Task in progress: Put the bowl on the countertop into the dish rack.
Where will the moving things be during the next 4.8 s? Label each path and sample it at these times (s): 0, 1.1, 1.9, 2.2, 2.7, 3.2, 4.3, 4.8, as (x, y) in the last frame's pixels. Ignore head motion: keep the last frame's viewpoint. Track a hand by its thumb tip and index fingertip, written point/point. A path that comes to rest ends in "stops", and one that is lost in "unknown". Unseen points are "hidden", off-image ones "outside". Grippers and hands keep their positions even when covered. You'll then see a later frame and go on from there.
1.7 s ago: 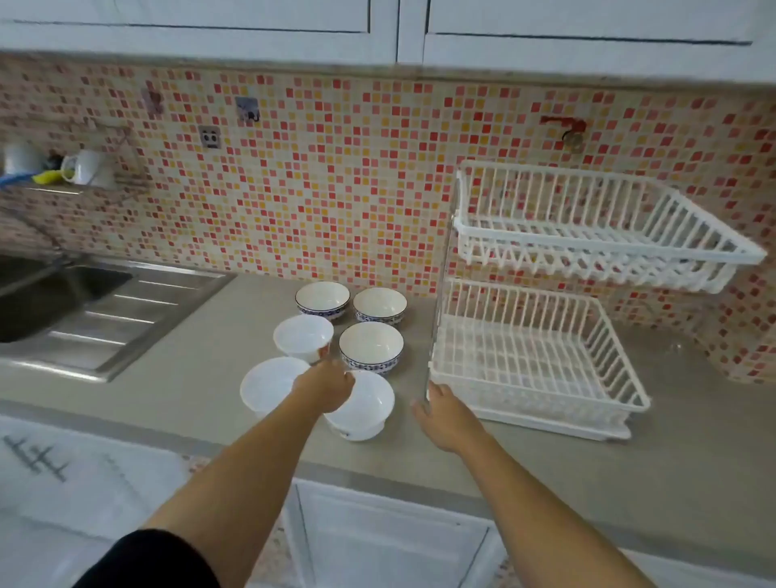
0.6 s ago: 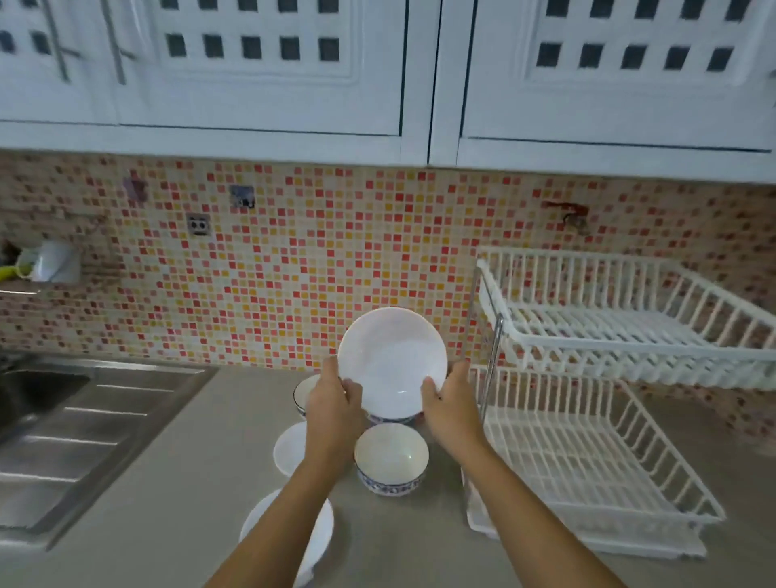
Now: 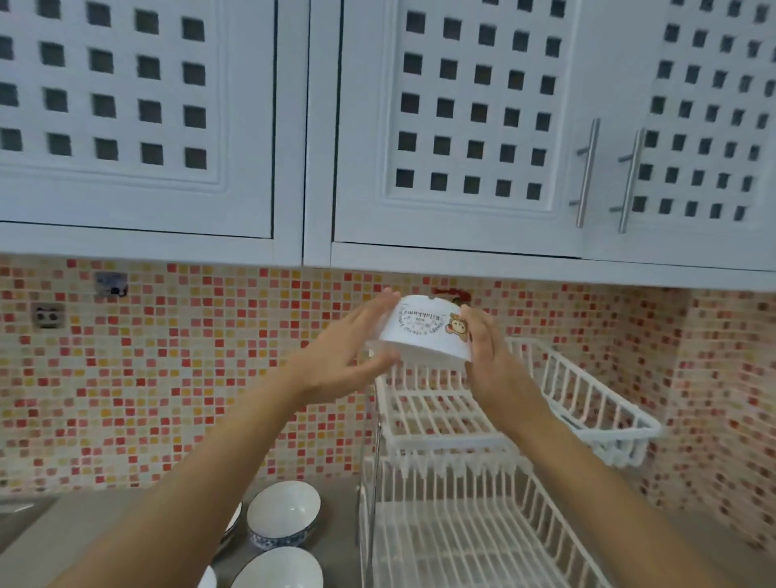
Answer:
white bowl with cartoon bears: (426, 330) (436, 392) (432, 402) stops
white bowl with cartoon bears: outside outside outside outside outside outside (446, 345) (441, 349)
left hand: (407, 351)/(403, 289) (413, 409)/(425, 372) (371, 357)/(373, 322) (221, 417)/(214, 390) outside outside (423, 346)/(428, 301) (429, 377)/(438, 320)
right hand: (468, 368)/(458, 312) (458, 406)/(442, 369) (405, 337)/(397, 321) (263, 414)/(266, 378) outside outside (465, 363)/(470, 309) (468, 378)/(453, 323)

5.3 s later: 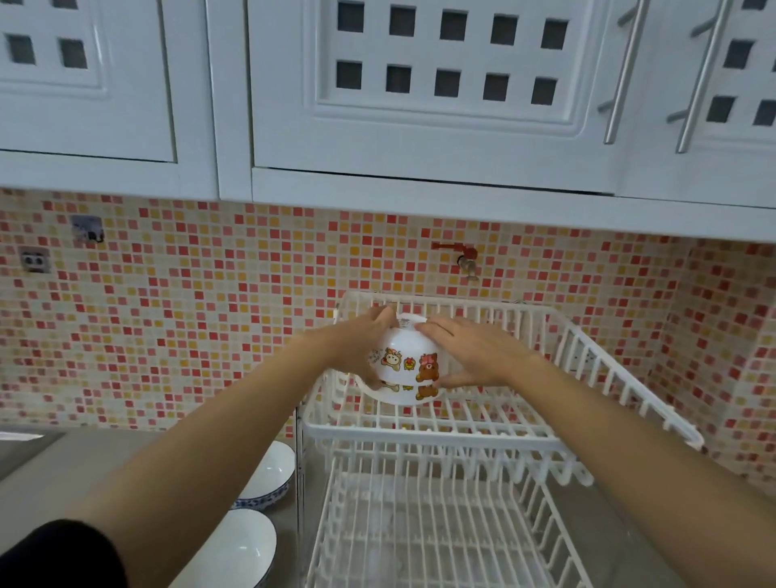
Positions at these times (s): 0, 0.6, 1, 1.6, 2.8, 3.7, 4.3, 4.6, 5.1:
white bowl with cartoon bears: (128, 560) (128, 560) (128, 560) (130, 559) (171, 318) (399, 302) (409, 351) (410, 360) (406, 361)
left hand: (381, 390)/(395, 327) (355, 317)/(369, 271) (157, 326)/(159, 299) (70, 548)/(65, 533) (103, 297)/(119, 266) (388, 320)/(374, 275) (384, 400)/(400, 307) (384, 408)/(406, 326) (363, 394)/(387, 299)
right hand: (429, 385)/(414, 319) (411, 314)/(402, 267) (205, 325)/(216, 296) (110, 569)/(153, 571) (199, 343)/(206, 277) (403, 337)/(434, 263) (416, 408)/(429, 306) (423, 421)/(427, 313) (408, 393)/(424, 295)

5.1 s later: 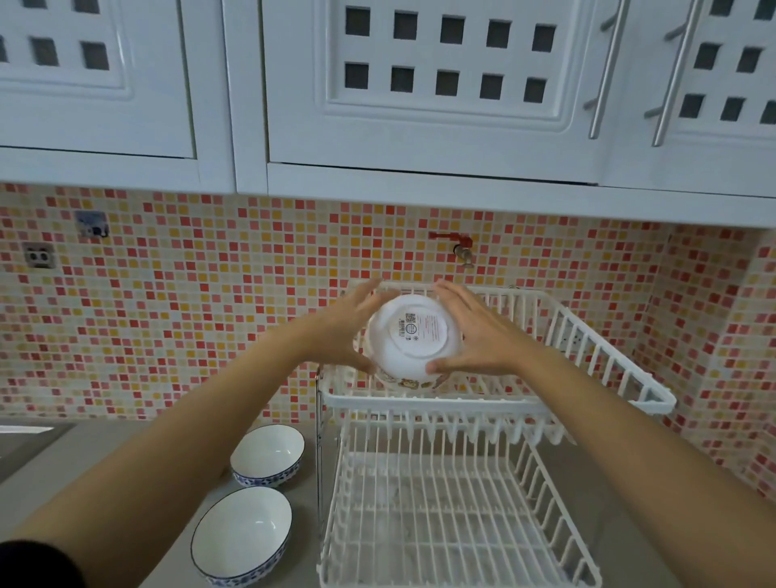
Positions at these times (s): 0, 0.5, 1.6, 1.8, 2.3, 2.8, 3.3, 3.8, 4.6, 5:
blue floral ceramic bowl: (241, 535) (241, 535) (242, 536) (220, 488) (167, 304) (407, 249) (555, 316) (529, 335) (509, 355) (512, 354)
left hand: (374, 370)/(394, 284) (219, 308)/(211, 285) (184, 575)/(184, 571) (165, 510)/(167, 504) (99, 293)/(116, 284) (375, 262)/(359, 182) (498, 319)/(530, 263) (495, 347)/(516, 293) (488, 379)/(503, 333) (513, 375)/(506, 319)
right hand: (417, 367)/(428, 279) (252, 314)/(276, 273) (257, 569)/(281, 547) (245, 509)/(269, 477) (214, 303)/(220, 277) (483, 280)/(465, 209) (570, 345)/(565, 273) (557, 373)/(544, 315) (551, 385)/(517, 316) (552, 383)/(518, 316)

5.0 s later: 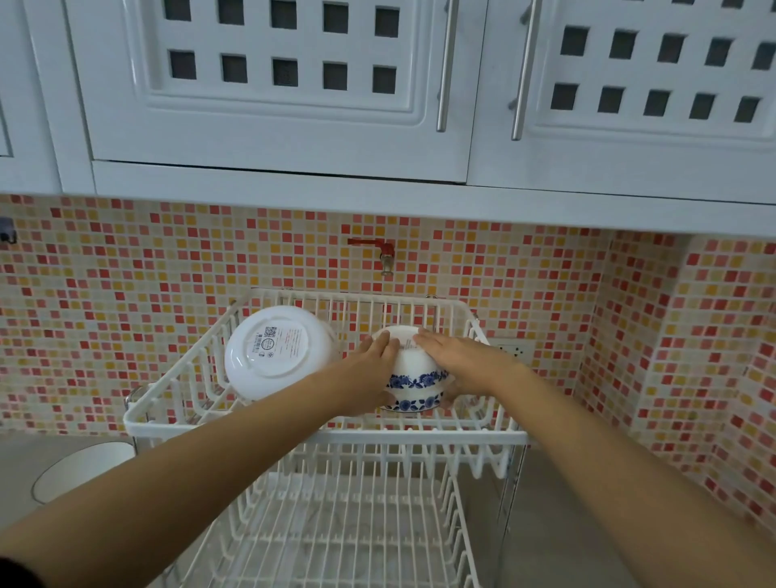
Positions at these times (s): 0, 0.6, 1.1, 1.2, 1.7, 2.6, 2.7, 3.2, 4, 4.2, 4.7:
blue floral ceramic bowl: (411, 370) (402, 384) stops
blue banded ceramic bowl: (81, 472) (81, 472) (81, 472) (81, 472) (81, 472) (72, 473) (58, 460) (13, 383) (172, 256) (289, 257) (418, 300)
left hand: (394, 394)/(395, 332) (380, 336)/(382, 286) (85, 304)/(87, 274) (36, 313)/(36, 285) outside (22, 494)/(27, 498) (4, 480)/(11, 485) outside (112, 280)/(94, 200) (224, 293)/(217, 209) (404, 362)/(403, 258)
right hand: (442, 403)/(413, 329) (422, 343)/(408, 294) (120, 318)/(155, 273) (56, 322)/(99, 277) (23, 437)/(70, 417) (81, 486)/(106, 488) (68, 474)/(95, 472) (67, 355)/(84, 348) (201, 261)/(208, 201) (332, 271)/(326, 202) (469, 326)/(456, 241)

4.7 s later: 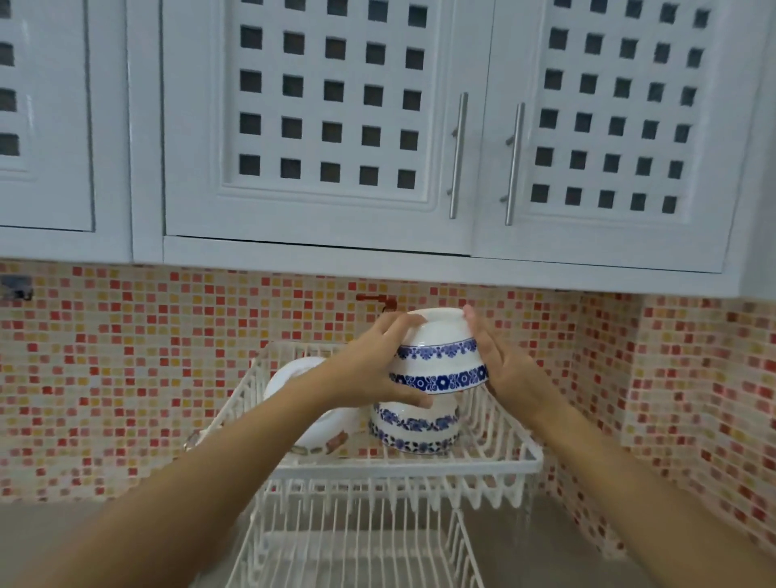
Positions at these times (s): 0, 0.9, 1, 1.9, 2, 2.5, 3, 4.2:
blue banded ceramic bowl: (438, 350) (427, 392) (428, 396) (416, 409) stops
blue floral ceramic bowl: (176, 537) (176, 537) (176, 537) (176, 537) (176, 537) (176, 537) (176, 537) (116, 528)
left hand: (436, 403)/(428, 316) (424, 438)/(418, 376) (423, 441)/(419, 379) (406, 367)/(394, 326) (376, 334)/(364, 313) (94, 343)/(95, 339) (41, 452)/(40, 455) (101, 485)/(108, 459)
right hand: (478, 372)/(469, 302) (452, 428)/(436, 354) (454, 429)/(437, 358) (442, 371)/(436, 323) (404, 346)/(414, 303) (128, 362)/(169, 327) (128, 446)/(169, 417) (159, 512)/(174, 477)

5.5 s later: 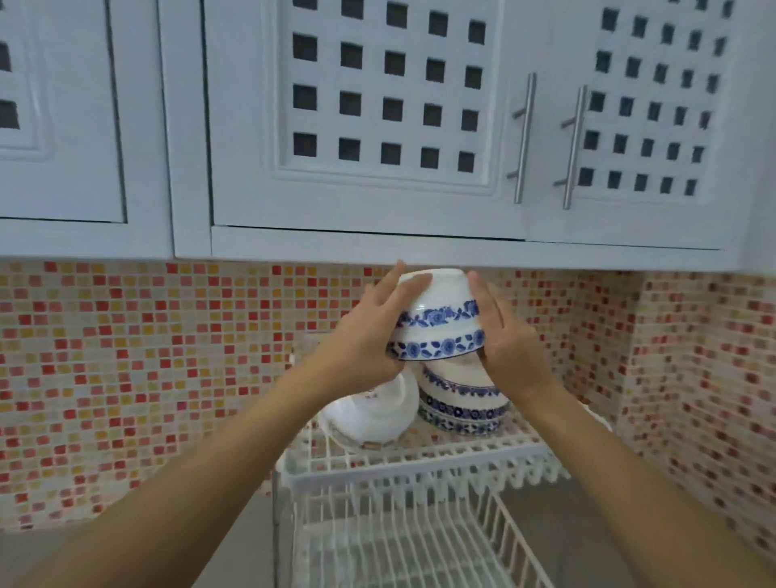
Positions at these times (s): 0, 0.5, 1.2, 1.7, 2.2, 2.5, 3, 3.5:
blue floral ceramic bowl: (435, 315) (503, 352) (498, 381) (493, 384) (493, 389) (495, 388) (502, 388) (514, 384)
left hand: (411, 355)/(433, 272) (463, 378)/(496, 328) (502, 432)/(490, 361) (497, 434)/(470, 344) (481, 438)/(470, 352) (485, 433)/(474, 353) (489, 394)/(461, 333) (418, 410)/(387, 370)
right hand: (484, 330)/(477, 278) (526, 395)/(512, 319) (521, 421)/(499, 363) (514, 428)/(492, 334) (516, 430)/(491, 337) (517, 429)/(490, 340) (523, 407)/(497, 333) (477, 403)/(475, 362)

